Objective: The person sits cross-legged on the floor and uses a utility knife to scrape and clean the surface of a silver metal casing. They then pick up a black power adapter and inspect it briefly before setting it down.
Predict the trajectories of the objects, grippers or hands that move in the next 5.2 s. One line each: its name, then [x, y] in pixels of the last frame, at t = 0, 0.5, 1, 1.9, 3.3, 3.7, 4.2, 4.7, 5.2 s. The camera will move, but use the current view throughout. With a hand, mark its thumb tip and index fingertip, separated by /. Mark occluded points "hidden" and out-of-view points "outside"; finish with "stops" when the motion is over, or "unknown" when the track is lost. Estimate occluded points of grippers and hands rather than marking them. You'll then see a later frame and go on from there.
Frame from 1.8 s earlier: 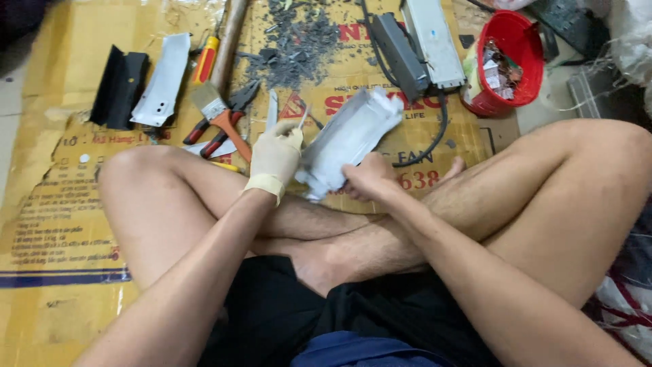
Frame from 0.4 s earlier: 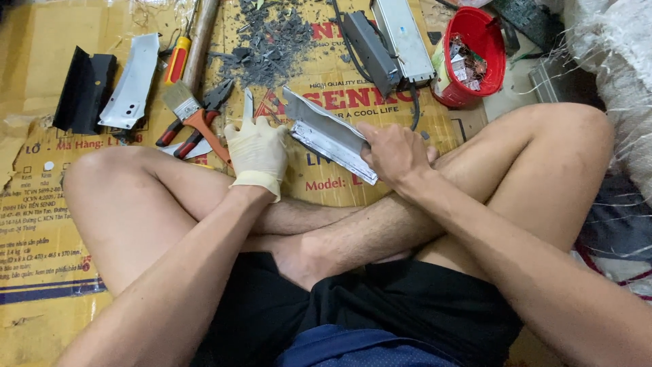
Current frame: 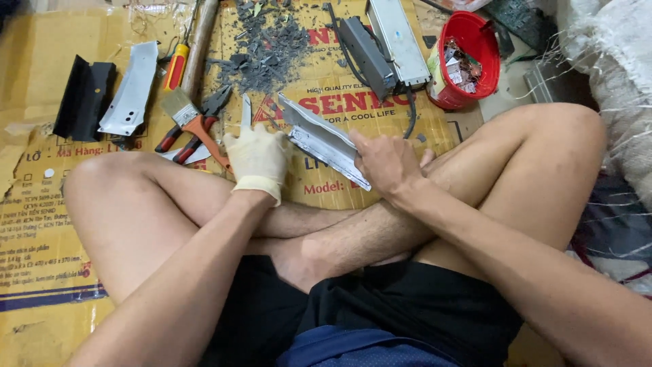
silver metal casing: [323, 141] [322, 140] [324, 142] [328, 140] [329, 141] [330, 142] [328, 130] [340, 124] [327, 132]
small yellow-handled screwdriver: [277, 135] [281, 133] [281, 132] [284, 133] [289, 130] [294, 132] [278, 150] [258, 157] [258, 157]
orange-handled paintbrush: [195, 125] [195, 125] [195, 125] [195, 125] [195, 125] [195, 125] [195, 125] [171, 124] [330, 167]
left hand: [283, 141]/[283, 149] [284, 142]/[284, 146] [283, 146]/[280, 147] [295, 140]/[290, 143] [296, 141]/[294, 136] [294, 137]/[293, 135] [282, 145]/[286, 146] [216, 130]/[191, 122] [317, 170]/[322, 167]
right hand: [362, 154]/[357, 146] [364, 154]/[356, 145] [363, 155]/[355, 145] [361, 154]/[358, 147] [359, 158]/[357, 147] [354, 162]/[353, 147] [361, 146]/[358, 134] [372, 138]/[365, 128] [371, 145]/[355, 132]

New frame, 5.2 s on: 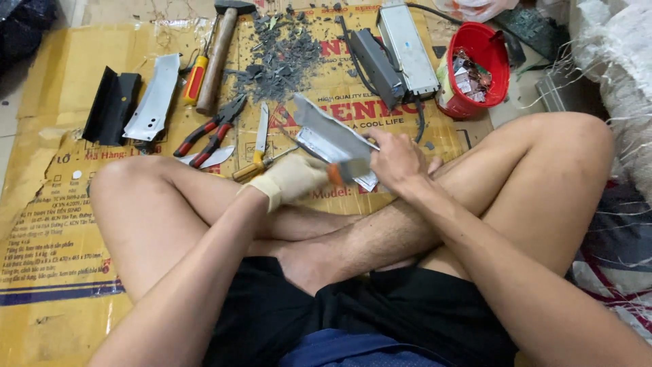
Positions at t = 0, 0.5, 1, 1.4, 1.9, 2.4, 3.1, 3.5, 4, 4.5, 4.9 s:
silver metal casing: [332, 139] [337, 137] [336, 142] [324, 151] [358, 111] [343, 119] [399, 42] [418, 32] [420, 51] stops
small yellow-handled screwdriver: [262, 165] [262, 165] [262, 165] [262, 165] [262, 165] [262, 165] [262, 165] [262, 165] [275, 145] [262, 143] [251, 141]
orange-handled paintbrush: [334, 173] [272, 132] [269, 125] [245, 113] [280, 134] [267, 129] [284, 139] [286, 135] [256, 135] stops
black power adapter with cables: [376, 64] [376, 64] [376, 64] [376, 64] [376, 64] [376, 64] [376, 64] [376, 64] [372, 57] [361, 67] [326, 125]
left hand: [322, 176]/[327, 173] [273, 146]/[279, 136] [271, 143]/[275, 133] [243, 128]/[244, 126] [275, 152]/[279, 143] [264, 146]/[265, 137] [293, 166]/[290, 162] [294, 169]/[294, 168] [292, 165]/[286, 164] [261, 161]/[259, 165] [288, 151]/[282, 150]
right hand: [376, 152]/[359, 139] [373, 154]/[357, 137] [363, 155]/[363, 144] [355, 160]/[356, 151] [365, 144]/[367, 142] [368, 158]/[363, 153] [404, 72]/[427, 58] [444, 55]/[450, 46] [380, 83]/[389, 66] [383, 84]/[390, 65] [366, 140]/[363, 121]

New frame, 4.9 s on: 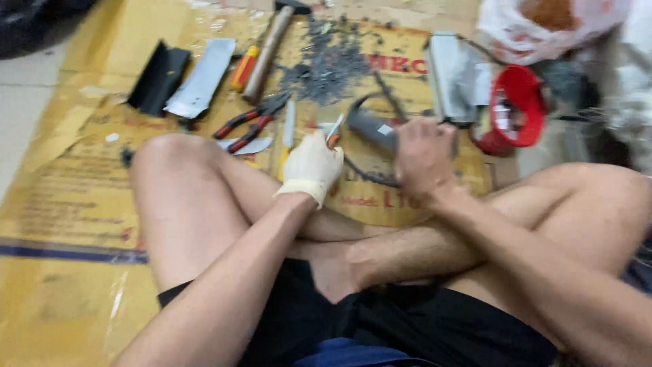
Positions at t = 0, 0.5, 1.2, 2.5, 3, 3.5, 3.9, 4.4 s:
small yellow-handled screwdriver: [331, 137] [284, 151] [340, 144] [273, 153] [335, 157] [336, 171] [342, 181] [318, 101]
black power adapter with cables: [385, 135] [363, 165] [360, 144] [314, 165] [350, 178] [356, 179] stops
left hand: [329, 153]/[321, 151] [304, 150]/[301, 154] [335, 146]/[322, 153] [318, 151]/[302, 142] [337, 161]/[329, 174] [327, 167]/[319, 169] [340, 177]/[336, 180] [314, 106]/[311, 111]
right hand: [403, 156]/[405, 138] [369, 194]/[386, 163] [356, 173]/[369, 141] [479, 245]/[493, 225] [383, 154]/[389, 156] [355, 198]/[367, 166] [345, 114]/[352, 79] [361, 128]/[368, 131]

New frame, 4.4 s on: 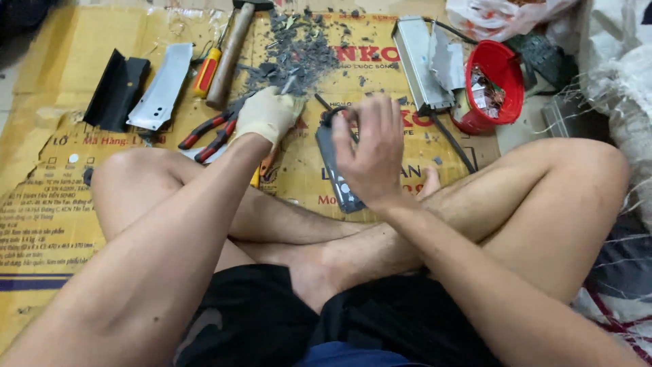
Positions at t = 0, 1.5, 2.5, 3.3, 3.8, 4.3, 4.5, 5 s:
small yellow-handled screwdriver: [282, 94] [316, 123] [308, 170] [309, 172] hidden hidden hidden [313, 147]
black power adapter with cables: [340, 167] [370, 168] [368, 168] [368, 171] [370, 167] [373, 166] [374, 168] [368, 167]
left hand: [293, 101]/[292, 105] [322, 143]/[312, 123] [310, 174]/[309, 173] [309, 175]/[310, 169] [324, 163]/[314, 162] [317, 172]/[310, 159] [346, 158]/[335, 154] [327, 132]/[309, 134]
right hand: [337, 120]/[345, 121] [338, 179]/[345, 155] [329, 164]/[330, 164] [335, 156]/[333, 145] [336, 183]/[344, 154] stops

